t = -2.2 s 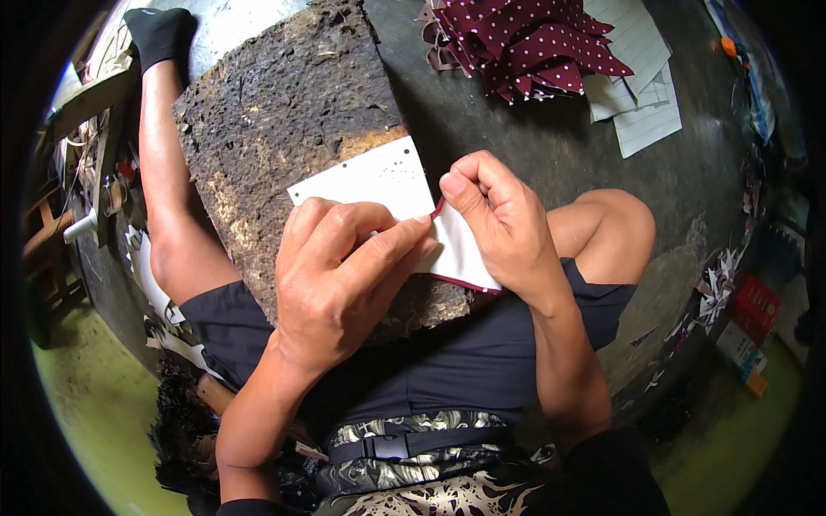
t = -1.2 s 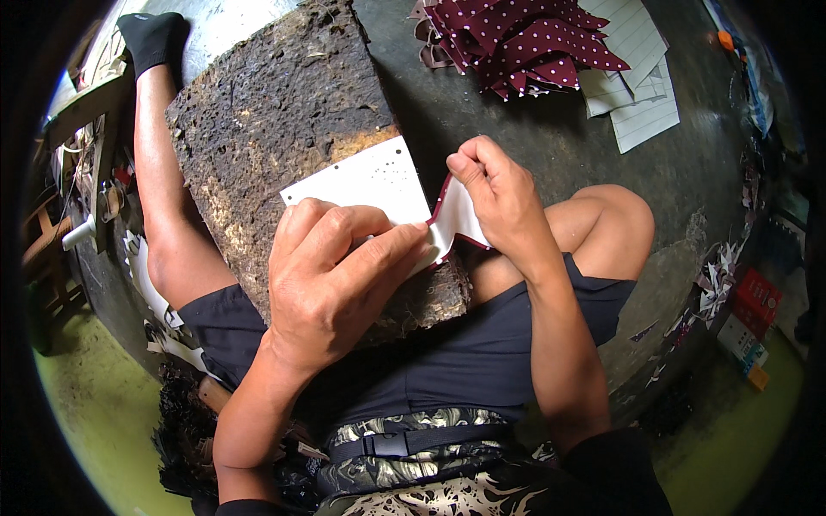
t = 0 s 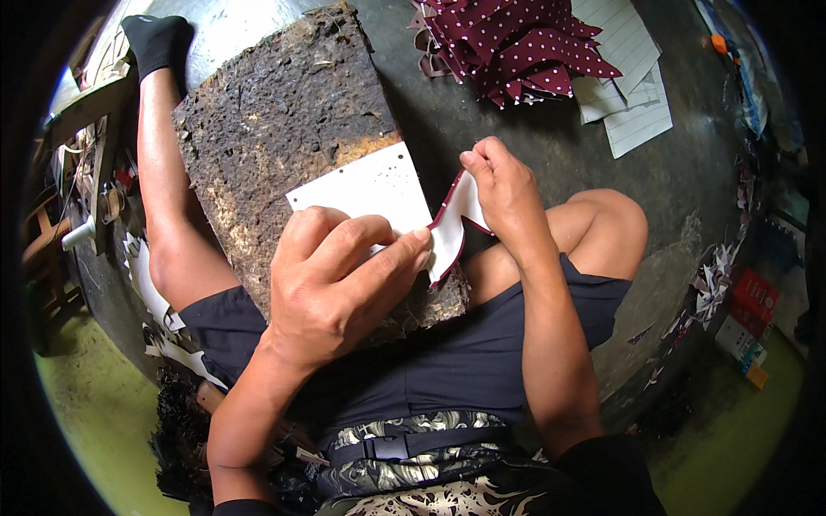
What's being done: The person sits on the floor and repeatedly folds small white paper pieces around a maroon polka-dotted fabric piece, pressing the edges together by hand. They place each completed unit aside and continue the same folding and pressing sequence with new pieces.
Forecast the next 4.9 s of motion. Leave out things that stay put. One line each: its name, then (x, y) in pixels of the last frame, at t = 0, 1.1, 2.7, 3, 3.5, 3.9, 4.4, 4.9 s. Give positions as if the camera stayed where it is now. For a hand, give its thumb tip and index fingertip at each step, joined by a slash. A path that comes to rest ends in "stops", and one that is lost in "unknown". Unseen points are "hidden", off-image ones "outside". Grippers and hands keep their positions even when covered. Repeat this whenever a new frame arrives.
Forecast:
white-backed maroon polka-dot fabric piece: hidden hidden (288, 321) (399, 304) (399, 305) (400, 303) (399, 302) (406, 291)
left hand: (406, 258)/(420, 235) (316, 305)/(310, 297) (429, 247)/(420, 201) (414, 248)/(411, 214) (413, 256)/(416, 218) (415, 255)/(417, 216) (418, 250)/(413, 217) (411, 249)/(413, 219)
right hand: (466, 152)/(475, 158) (530, 100)/(537, 77) (428, 215)/(424, 202) (434, 205)/(426, 195) (430, 191)/(424, 197) (431, 189)/(424, 201) (422, 190)/(424, 204) (432, 181)/(426, 195)

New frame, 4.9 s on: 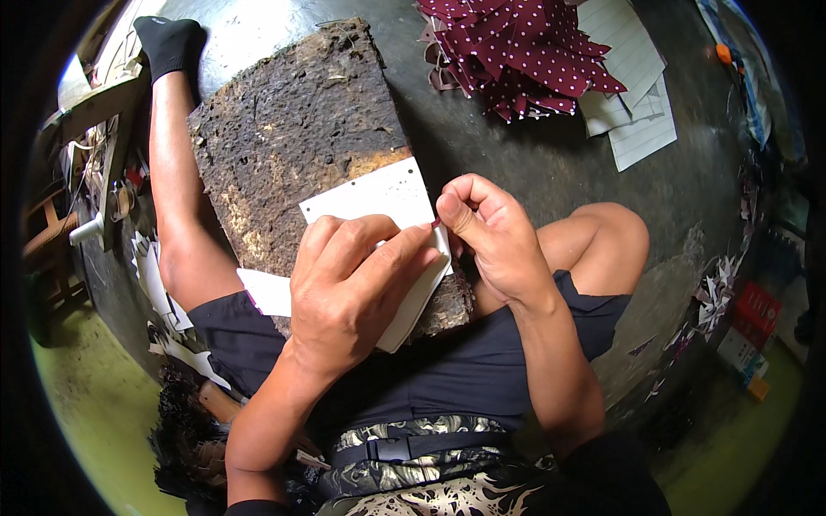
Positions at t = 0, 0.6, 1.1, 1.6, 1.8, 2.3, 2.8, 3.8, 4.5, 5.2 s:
white-backed maroon polka-dot fabric piece: (413, 299) (425, 292) (436, 284) (446, 267) (450, 260) (454, 254) (460, 247) (463, 232) (464, 229) (456, 252)
right hand: (440, 193)/(434, 207) (438, 187)/(437, 202) (442, 179)/(444, 193) (447, 163)/(455, 179) (468, 147)/(473, 156) (460, 209)/(525, 156) (445, 209)/(504, 140) (448, 198)/(489, 138) (453, 197)/(489, 146) (440, 214)/(446, 204)

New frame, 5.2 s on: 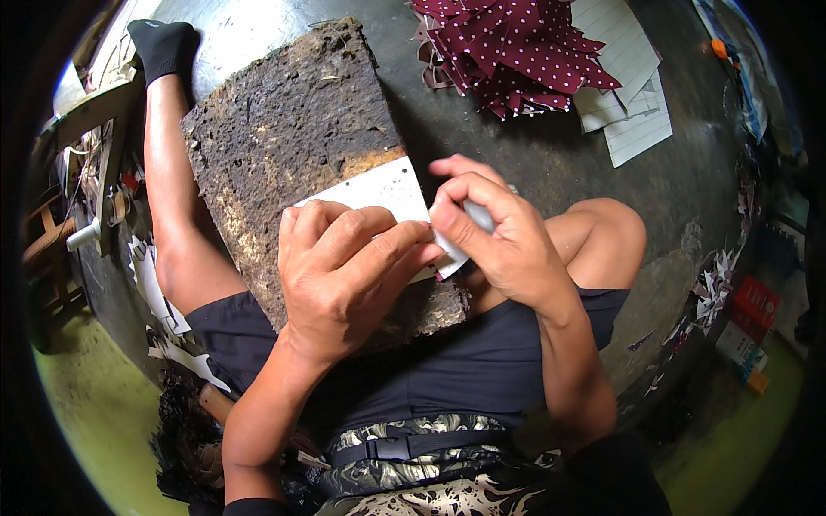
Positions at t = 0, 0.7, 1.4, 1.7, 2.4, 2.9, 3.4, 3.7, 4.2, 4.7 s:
white-backed maroon polka-dot fabric piece: (452, 250) (444, 252) (446, 322) (368, 305) (425, 251) (434, 246) (431, 248) (432, 243) (409, 285) (428, 278)
left hand: (426, 254)/(420, 229) (422, 255)/(423, 223) (394, 324)/(397, 306) (362, 281)/(358, 267) (410, 242)/(415, 220) (411, 249)/(417, 223) (413, 249)/(413, 225) (413, 253)/(414, 230) (409, 259)/(413, 235) (406, 261)/(413, 234)
right hand: (435, 213)/(441, 203) (435, 213)/(440, 218) (493, 305)/(475, 248) (420, 265)/(422, 261) (438, 213)/(431, 202) (429, 199)/(428, 206) (425, 192)/(428, 207) (432, 183)/(430, 200) (439, 174)/(439, 188) (434, 164)/(441, 176)

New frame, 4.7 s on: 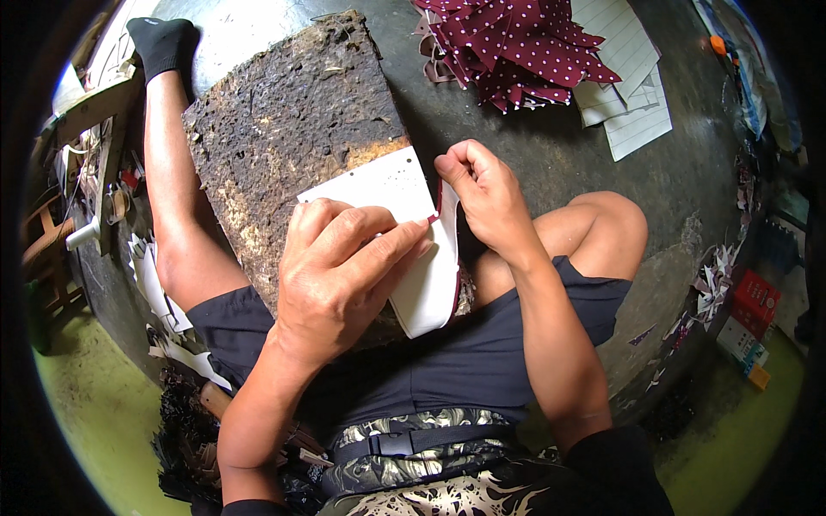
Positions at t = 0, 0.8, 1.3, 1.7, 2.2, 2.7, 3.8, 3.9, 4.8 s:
white-backed maroon polka-dot fabric piece: (431, 271) (449, 254) (472, 240) (685, 60) hidden hidden hidden hidden hidden
white-backed maroon polka-dot fabric piece: hidden hidden hidden hidden hidden hidden (270, 314) (393, 307) (406, 296)
left hand: (410, 253)/(417, 225) (412, 248)/(417, 224) (423, 244)/(438, 216) (435, 238)/(442, 208) (409, 262)/(422, 236) (161, 273)/(148, 270) (408, 249)/(401, 215) (419, 237)/(411, 203) (418, 243)/(423, 206)
right hand: (436, 158)/(443, 169) (448, 149)/(454, 159) (493, 203)/(543, 146) (666, 63)/(725, 52) (511, 124)/(480, 90) (558, 182)/(549, 169) (421, 219)/(419, 206) (425, 213)/(422, 202) (436, 183)/(429, 193)

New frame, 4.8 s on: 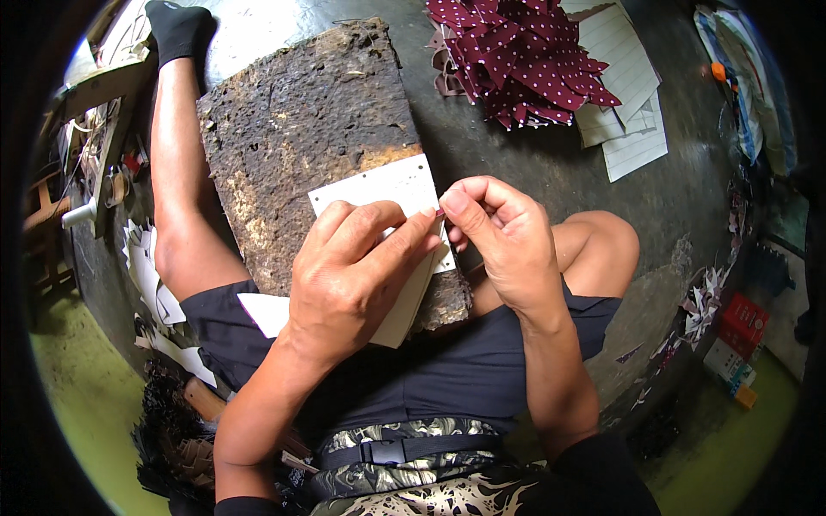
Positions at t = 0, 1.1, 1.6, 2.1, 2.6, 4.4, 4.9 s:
white-backed maroon polka-dot fabric piece: (407, 299) (409, 299) (414, 289) (422, 285) (430, 280) (461, 241) (473, 221)
left hand: (421, 249)/(430, 213) (422, 248)/(424, 219) (422, 245)/(424, 219) (419, 249)/(424, 220) (419, 248)/(424, 222) (413, 259)/(426, 233) (421, 257)/(428, 230)
right hand: (443, 191)/(434, 201) (448, 185)/(430, 200) (442, 189)/(432, 203) (443, 188)/(436, 202) (446, 181)/(440, 197) (439, 199)/(491, 131) (523, 182)/(530, 155)

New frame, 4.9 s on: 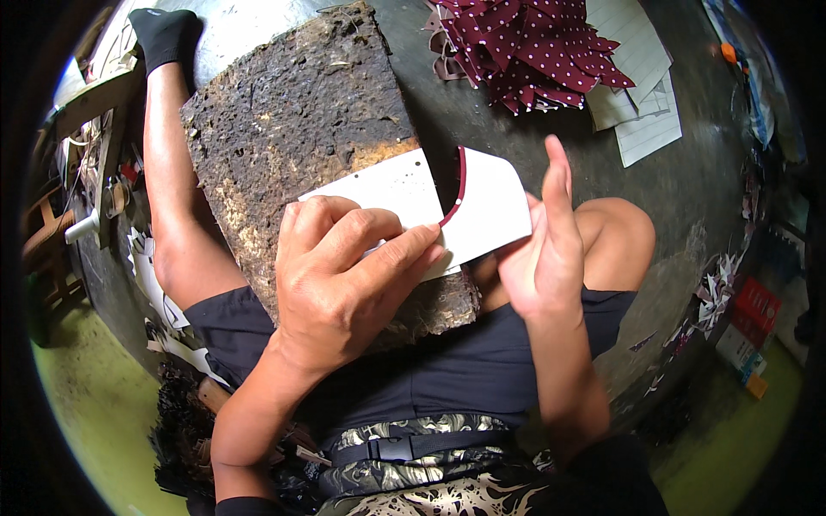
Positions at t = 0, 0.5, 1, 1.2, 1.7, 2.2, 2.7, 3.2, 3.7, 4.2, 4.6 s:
white-backed maroon polka-dot fabric piece: (480, 217) (492, 195) (483, 195) (480, 195) (486, 191) (497, 186) (381, 314) (421, 237) (447, 238) (445, 238) (440, 241)
left hand: (425, 257)/(430, 230) (430, 260)/(431, 233) (425, 261)/(426, 235) (425, 260)/(425, 236) (430, 257)/(428, 235) (422, 254)/(443, 224) (412, 325)/(341, 174) (398, 256)/(397, 201) (426, 249)/(436, 212) (418, 249)/(430, 216) (416, 250)/(421, 218)
right hand: (533, 173)/(539, 141) (455, 199)/(524, 138) (455, 194)/(509, 145) (455, 192)/(506, 147) (462, 188)/(506, 151) (480, 176)/(526, 147) (452, 343)/(402, 222) (437, 224)/(441, 200) (440, 196)/(439, 198) (438, 184)/(437, 199) (439, 179)/(432, 200)

